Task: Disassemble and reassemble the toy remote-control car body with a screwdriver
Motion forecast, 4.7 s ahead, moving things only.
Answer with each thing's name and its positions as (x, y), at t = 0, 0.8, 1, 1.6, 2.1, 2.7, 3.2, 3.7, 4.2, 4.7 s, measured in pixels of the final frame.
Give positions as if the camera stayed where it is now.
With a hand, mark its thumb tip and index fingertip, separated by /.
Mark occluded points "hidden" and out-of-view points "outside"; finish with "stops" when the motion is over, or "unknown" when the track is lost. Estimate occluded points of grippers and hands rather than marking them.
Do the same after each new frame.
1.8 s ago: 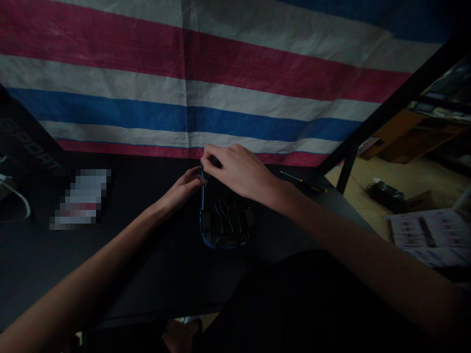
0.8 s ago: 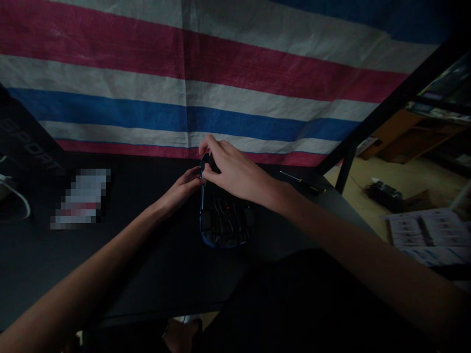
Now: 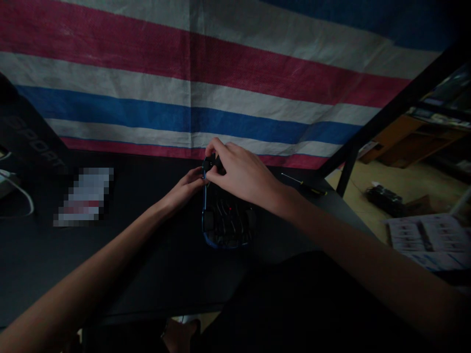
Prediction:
right hand: (215, 169)/(207, 158) (219, 170)/(205, 176) (209, 166)/(198, 159) (213, 168)/(203, 152) (203, 163)/(202, 161) (205, 164)/(207, 163) (208, 165)/(204, 163) (205, 167)/(206, 167) (218, 170)/(206, 170) (221, 168)/(212, 179)

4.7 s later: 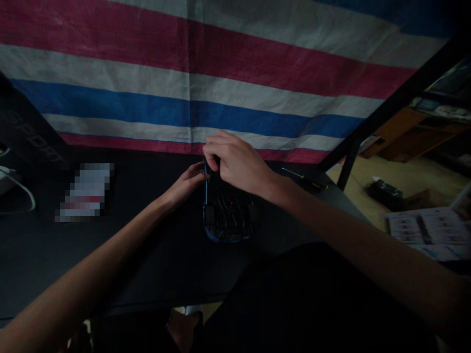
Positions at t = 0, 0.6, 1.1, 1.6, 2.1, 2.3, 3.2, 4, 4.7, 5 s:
small black screwdriver: (216, 163) (216, 160) (219, 159) (222, 156) (262, 191) (256, 188) hidden hidden hidden hidden
right hand: (221, 162)/(212, 173) (208, 154)/(206, 155) (226, 161)/(215, 164) (234, 156)/(238, 148) (260, 180)/(258, 176) (250, 189)/(249, 187) (230, 160)/(229, 154) (200, 155)/(217, 143) (202, 157)/(218, 145) (202, 159)/(217, 146)

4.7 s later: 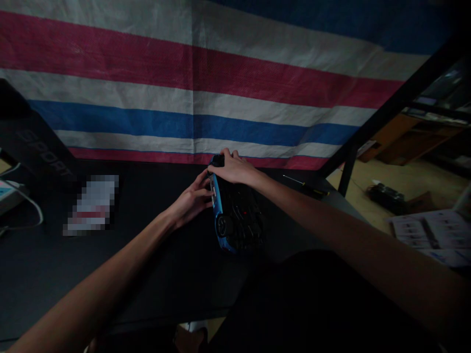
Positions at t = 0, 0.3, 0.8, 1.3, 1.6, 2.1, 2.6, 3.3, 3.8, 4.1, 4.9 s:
black toy car chassis with wheels: (238, 203) (238, 205) (236, 211) (231, 209) (230, 210) (229, 210) (230, 212) stops
small black screwdriver: hidden hidden hidden hidden hidden (260, 159) (217, 171) (218, 174) (216, 177) stops
left hand: (216, 194)/(215, 169) (213, 184)/(214, 172) (208, 185)/(209, 177) (206, 186)/(208, 176) (205, 187)/(209, 176) (204, 187)/(209, 177) (208, 184)/(210, 181) stops
right hand: (206, 167)/(221, 154) (206, 169)/(220, 155) (200, 175)/(214, 159) (208, 161)/(220, 152) (244, 179)/(251, 179) (251, 148)/(254, 151) (205, 173)/(211, 171) (210, 176)/(207, 176) (206, 181)/(204, 175) (209, 179)/(205, 175) (207, 182)/(207, 179)

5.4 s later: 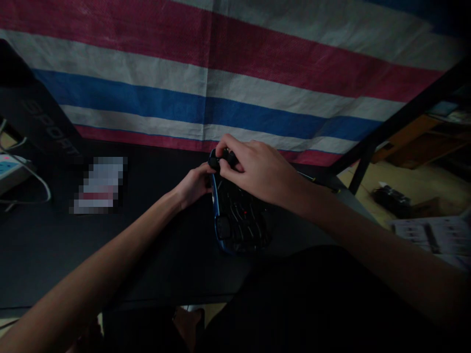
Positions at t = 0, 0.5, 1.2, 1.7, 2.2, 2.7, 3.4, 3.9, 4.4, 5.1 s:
small black screwdriver: (230, 162) (231, 163) (229, 164) (233, 167) (237, 161) (271, 186) hidden hidden hidden hidden
left hand: (217, 171)/(218, 169) (217, 171)/(218, 170) (218, 170)/(219, 170) (218, 172)/(220, 170) (218, 171)/(220, 169) (218, 173)/(221, 168) (220, 172)/(223, 164) (225, 172)/(225, 160) (229, 178)/(227, 158) (227, 177)/(223, 161)
right hand: (222, 164)/(218, 159) (220, 165)/(218, 160) (220, 165)/(218, 157) (234, 172)/(221, 171) (235, 169)/(226, 162) (266, 176)/(264, 173) (211, 156)/(227, 146) (212, 157)/(228, 143) (215, 155)/(229, 146) (220, 186)/(229, 156)

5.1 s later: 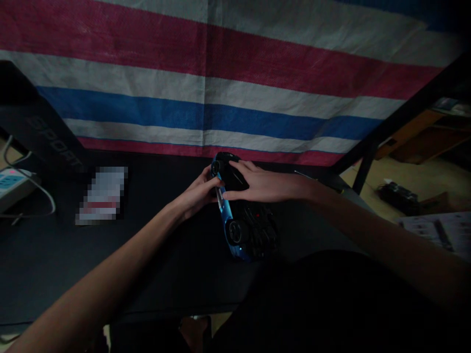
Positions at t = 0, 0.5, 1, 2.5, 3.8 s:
blue toy car body shell: (229, 210) (234, 210) (240, 208) (231, 208) (232, 208)
black toy car chassis with wheels: (247, 208) (252, 200) (289, 192) (281, 204) hidden
left hand: (227, 183)/(223, 166) (226, 185)/(223, 168) (224, 183)/(224, 169) (213, 181)/(220, 166) (212, 183)/(221, 166)
right hand: (221, 193)/(229, 161) (238, 176)/(234, 157) (286, 172)/(279, 175) (287, 188)/(281, 186) unknown

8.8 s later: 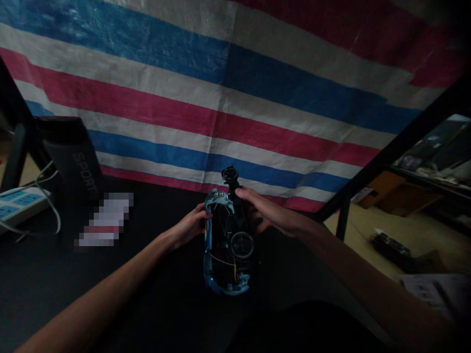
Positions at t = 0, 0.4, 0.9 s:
black toy car chassis with wheels: (241, 224) (231, 244) (227, 243)
right hand: (237, 192)/(232, 192) (205, 214)/(224, 196) (241, 222)/(232, 202)

